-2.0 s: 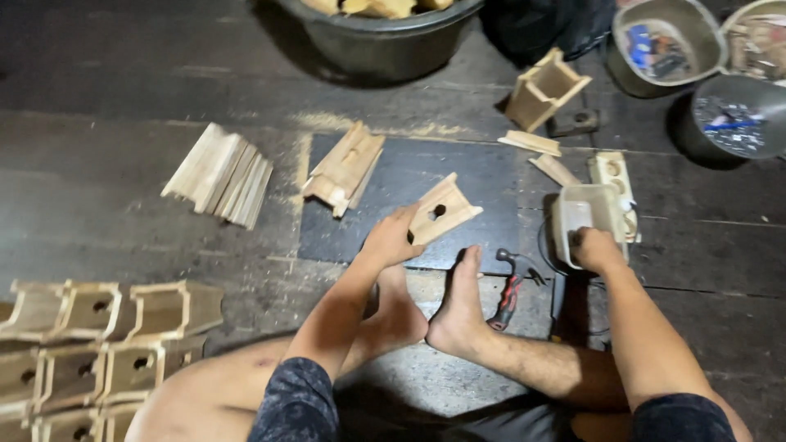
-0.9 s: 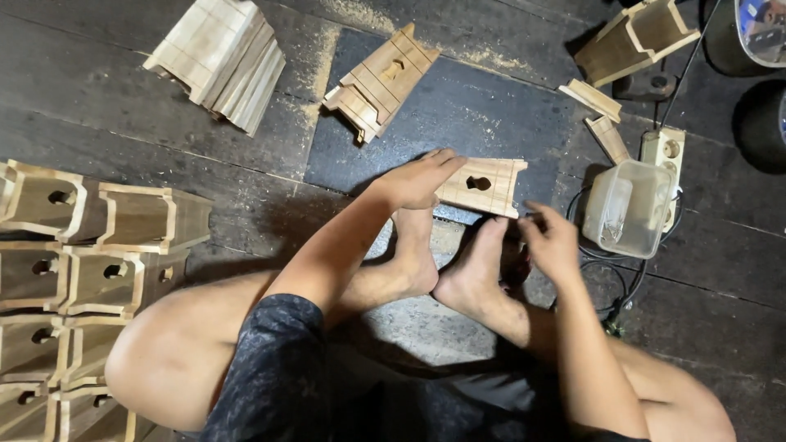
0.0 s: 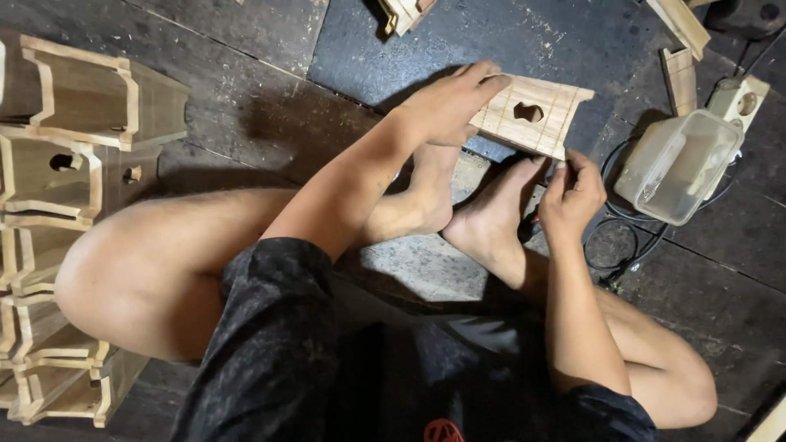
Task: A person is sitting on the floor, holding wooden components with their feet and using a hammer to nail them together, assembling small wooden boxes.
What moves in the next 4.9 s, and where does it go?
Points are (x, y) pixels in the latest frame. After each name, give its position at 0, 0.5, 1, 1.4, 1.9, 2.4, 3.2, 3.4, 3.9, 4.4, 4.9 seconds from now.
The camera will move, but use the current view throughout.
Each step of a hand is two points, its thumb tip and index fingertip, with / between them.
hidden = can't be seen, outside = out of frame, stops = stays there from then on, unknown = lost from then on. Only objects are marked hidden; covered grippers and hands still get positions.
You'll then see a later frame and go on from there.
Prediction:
left hand: (465, 132)/(510, 81) (466, 131)/(507, 83) (470, 134)/(508, 84) (469, 130)/(507, 87) (467, 133)/(495, 100) (470, 136)/(483, 112) (478, 134)/(493, 105) (473, 131)/(504, 95) (466, 126)/(481, 116) (466, 129)/(490, 117) (473, 134)/(496, 104)
right hand: (565, 164)/(569, 151) (561, 167)/(566, 152) (531, 161)/(526, 156) (512, 133)/(498, 106) (508, 133)/(494, 104) (506, 132)/(514, 110) (509, 130)/(505, 103) (514, 127)/(494, 103) (511, 126)/(508, 102) (506, 128)/(499, 103) (504, 141)/(522, 118)

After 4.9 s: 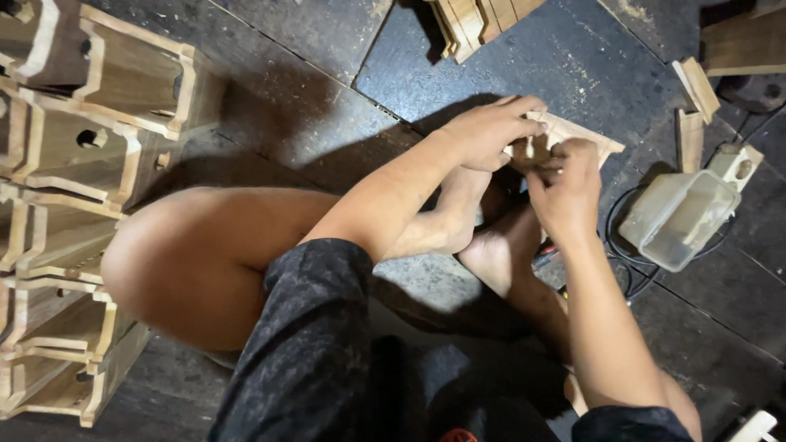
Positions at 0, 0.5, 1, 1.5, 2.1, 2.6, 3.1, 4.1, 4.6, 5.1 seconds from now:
partly assembled wooden box with keyhole cutout: (553, 142) (558, 153) (553, 154) (559, 153) (559, 154) (552, 154) (555, 147) (550, 152) (531, 147) (567, 154)
claw hammer with red and black handle: (548, 250) (566, 242) (649, 232) (576, 199) (562, 200) (592, 205) (584, 207) (550, 200) (539, 224) (582, 249)
left hand: (505, 160)/(533, 135) (498, 158)/(541, 129) (496, 157)/(533, 128) (490, 148)/(538, 130) (490, 147)/(541, 126) (497, 149)/(539, 131) (500, 150)/(535, 127) (500, 153)/(539, 126) (499, 150)/(509, 98) (555, 188)/(598, 139)
right hand: (535, 172)/(559, 153) (545, 253)/(547, 253) (610, 251)/(672, 208) (564, 230)/(576, 189) (545, 230)/(560, 186) (571, 233)/(599, 186) (555, 216)/(567, 201) (537, 222)/(551, 186) (527, 229)/(542, 196) (572, 258)/(590, 239)

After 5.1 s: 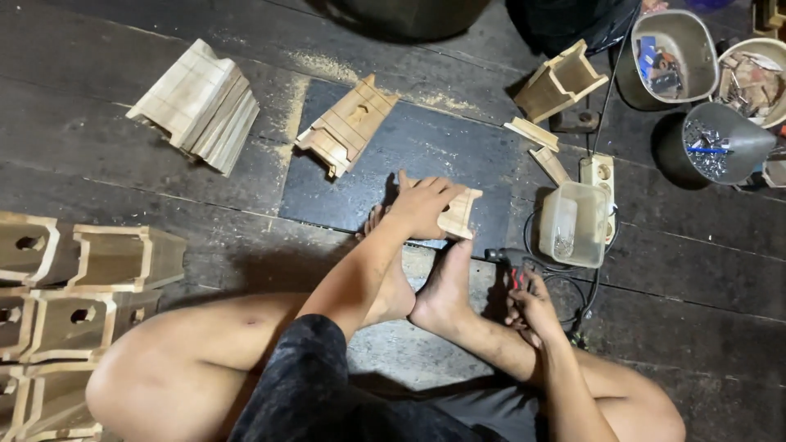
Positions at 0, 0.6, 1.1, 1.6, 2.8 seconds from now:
partly assembled wooden box with keyhole cutout: (445, 210) (443, 164) (441, 173) (447, 190) (442, 206)
left hand: (447, 237)/(462, 192) (433, 185)/(458, 143) (429, 211)/(433, 162) (434, 187)/(441, 155) (434, 182)/(441, 164)
right hand: (512, 290)/(522, 269) (551, 251)/(546, 243) (554, 240)/(555, 237) (560, 247)/(565, 245) (551, 260)/(550, 259)

